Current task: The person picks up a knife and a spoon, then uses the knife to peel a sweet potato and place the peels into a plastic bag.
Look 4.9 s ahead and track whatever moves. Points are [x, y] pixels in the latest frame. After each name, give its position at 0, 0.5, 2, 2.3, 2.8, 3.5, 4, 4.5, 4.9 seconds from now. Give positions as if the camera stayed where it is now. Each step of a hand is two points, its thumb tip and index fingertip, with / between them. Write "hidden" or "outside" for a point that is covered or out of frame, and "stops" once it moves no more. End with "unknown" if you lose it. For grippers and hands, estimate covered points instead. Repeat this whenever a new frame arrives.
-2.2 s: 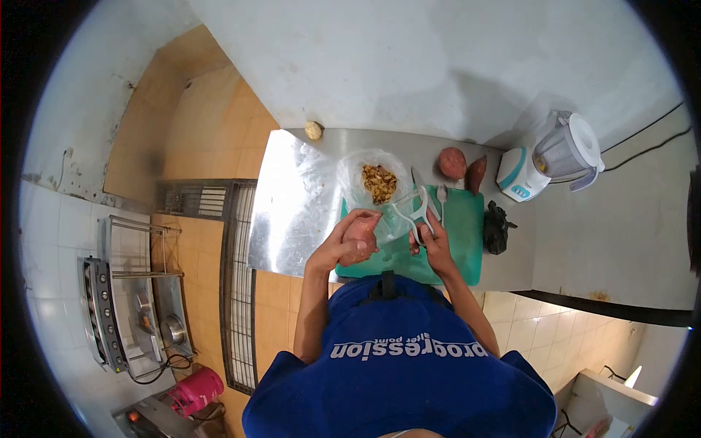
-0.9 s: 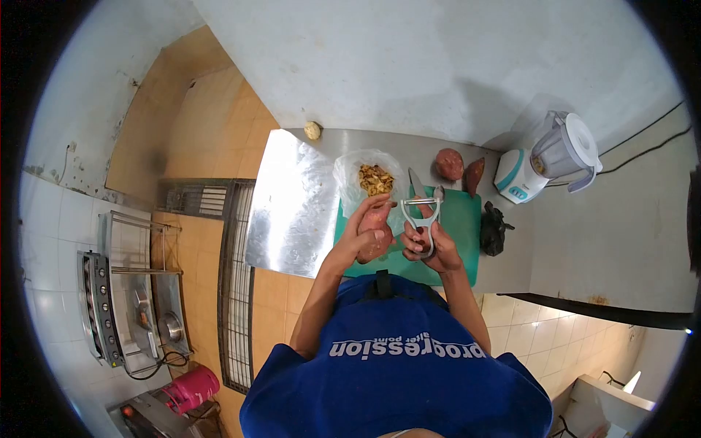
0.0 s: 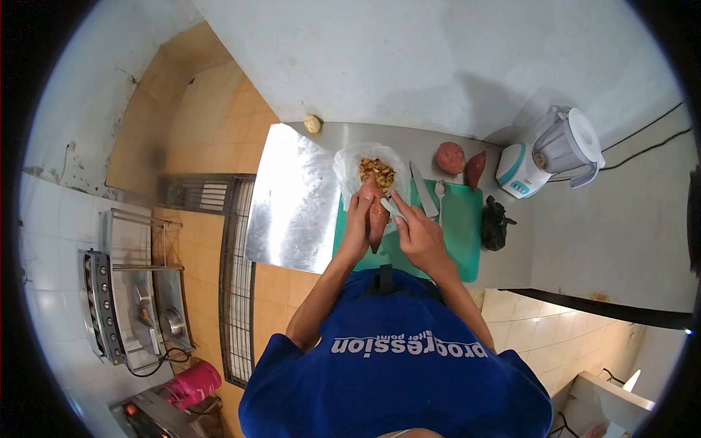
long tapered sweet potato: [376, 214] [371, 204] [360, 192] [363, 190] [356, 183] [370, 192] [370, 186] stops
white Y-shaped peeler: [392, 209] [386, 210] [382, 210] [391, 204] [381, 216] [388, 201] [392, 194] [388, 211] [398, 200]
left hand: [368, 190]/[373, 187] [384, 202]/[368, 180] [354, 180]/[352, 166] [359, 179]/[354, 166] [352, 174]/[346, 160] [369, 178]/[361, 163] [368, 173]/[362, 160] [360, 173]/[357, 162] [360, 167]/[358, 154]
right hand: [398, 218]/[395, 190] [392, 218]/[390, 191] [391, 220]/[389, 194] [397, 216]/[394, 189] [389, 224]/[385, 199] [395, 213]/[393, 186] [398, 203]/[398, 176] [397, 220]/[397, 192] [403, 208]/[406, 181]

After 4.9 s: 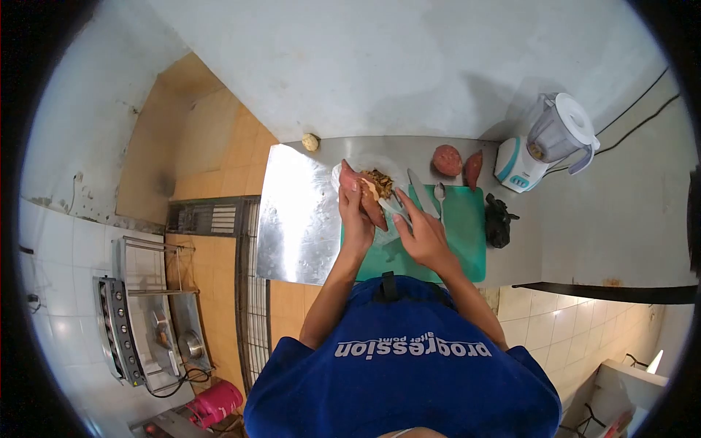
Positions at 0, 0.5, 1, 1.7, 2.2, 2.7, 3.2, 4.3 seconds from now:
long tapered sweet potato: [364, 195] [366, 198] [357, 196] [368, 201] [359, 198] [347, 195] [351, 198] [350, 190]
white Y-shaped peeler: [393, 207] [381, 203] [382, 214] [382, 205] [381, 211] [375, 219] [373, 226] [378, 223]
left hand: [354, 180]/[352, 167] [359, 183]/[358, 166] [346, 183]/[342, 165] [358, 182]/[353, 165] [345, 182]/[343, 166] [329, 180]/[324, 165] [332, 181]/[327, 168] [333, 171]/[329, 159]
right hand: [398, 214]/[400, 189] [388, 212]/[391, 183] [387, 226]/[390, 196] [386, 213]/[391, 185] [387, 221]/[388, 194] [386, 232]/[386, 206] [380, 237]/[380, 213] [385, 229]/[385, 206]

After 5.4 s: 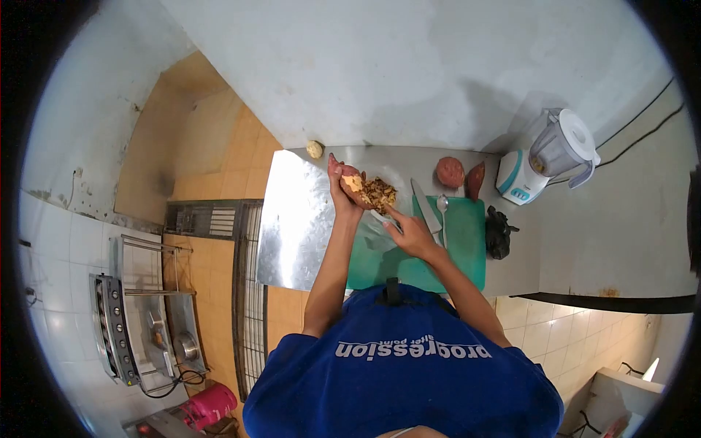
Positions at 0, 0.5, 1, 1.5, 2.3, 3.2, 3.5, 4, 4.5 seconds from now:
long tapered sweet potato: [350, 183] [358, 180] [364, 181] [366, 181] [373, 183] [363, 180] [368, 182] stops
white Y-shaped peeler: [380, 216] [379, 207] [379, 200] [382, 197] [389, 192] [387, 210] [384, 197] [384, 192] [384, 188]
left hand: [336, 164]/[331, 154] [341, 162]/[354, 159] [350, 162]/[353, 153] [351, 161]/[363, 161] [364, 163]/[361, 151] [347, 160]/[346, 150] [354, 162]/[360, 156] stops
right hand: [385, 221]/[386, 201] [385, 212]/[387, 192] [384, 206]/[386, 185] [386, 201]/[387, 179] [392, 198]/[396, 177] [390, 218]/[392, 197] [386, 201]/[391, 181] [387, 196]/[391, 178] [388, 194]/[392, 173]

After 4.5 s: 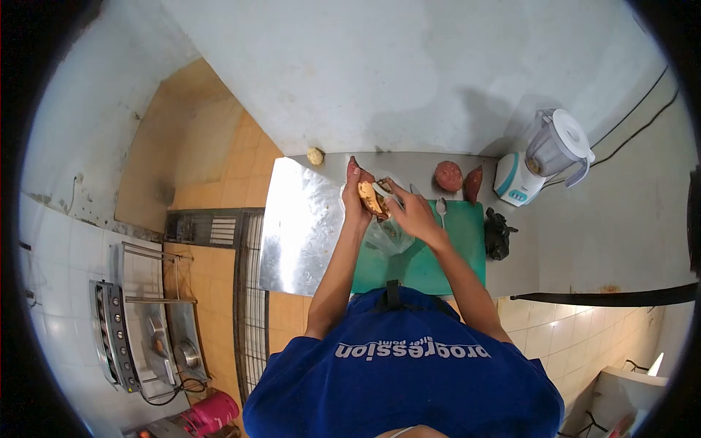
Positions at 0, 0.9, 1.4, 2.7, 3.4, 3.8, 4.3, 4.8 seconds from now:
long tapered sweet potato: [367, 191] [375, 188] [370, 188] [370, 188] [371, 187] [363, 186] [345, 189] [361, 204]
white Y-shaped peeler: [384, 192] [389, 202] [394, 202] [384, 194] [383, 200] [386, 214] [409, 203] [403, 220]
left hand: [352, 165]/[362, 167] [361, 167]/[369, 165] [356, 163]/[363, 160] [356, 163]/[362, 157] [357, 165]/[365, 161] [348, 165]/[355, 158] [326, 172]/[332, 163] [349, 185]/[356, 181]
right hand: [389, 197]/[392, 178] [393, 207]/[394, 187] [398, 208]/[400, 188] [386, 199]/[388, 177] [386, 205]/[390, 185] [390, 220]/[393, 204] [401, 203]/[411, 181] [401, 224]/[406, 214]

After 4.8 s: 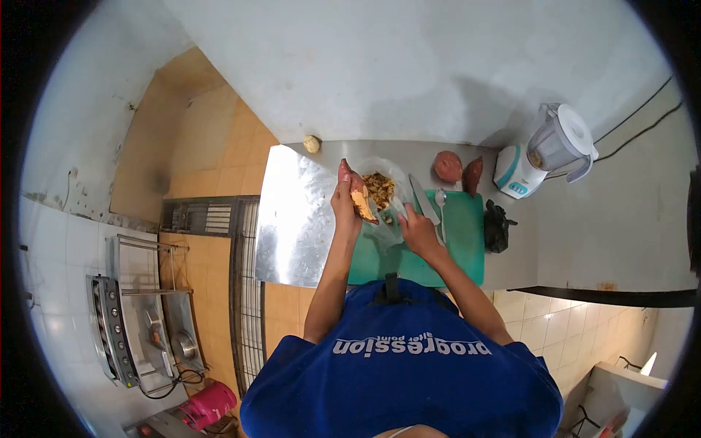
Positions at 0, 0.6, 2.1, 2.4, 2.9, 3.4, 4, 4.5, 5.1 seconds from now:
long tapered sweet potato: [358, 194] [371, 193] [367, 190] [363, 187] [361, 186] [362, 185] [360, 184] [362, 183] [361, 177]
white Y-shaped peeler: [401, 210] [393, 195] [381, 194] [379, 208] [383, 210] stops
left hand: [346, 174]/[352, 170] [357, 173]/[368, 169] [358, 172]/[360, 164] [351, 173]/[353, 162] [345, 169]/[357, 166] [350, 166]/[360, 164] [350, 165]/[357, 163] [354, 166]/[355, 163] [367, 165]/[351, 163]
right hand: [399, 215]/[404, 204] [395, 202]/[395, 183] [384, 201]/[386, 187] [384, 214]/[382, 198] [388, 217]/[387, 202] [390, 218]/[388, 202] [395, 221]/[394, 206] [395, 221]/[394, 208] [392, 216]/[390, 201]

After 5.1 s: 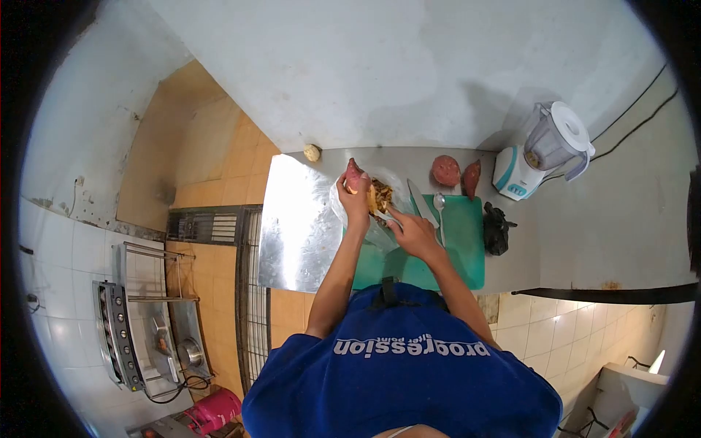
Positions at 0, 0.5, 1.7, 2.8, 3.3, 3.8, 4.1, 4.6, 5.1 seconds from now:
left hand: [365, 172]/[350, 170] [360, 171]/[346, 170] [350, 176]/[355, 172] [351, 173]/[359, 169] [333, 172]/[341, 166] [349, 172]/[354, 166] [347, 170]/[353, 166] [341, 171]/[347, 167] [341, 169]/[346, 167]

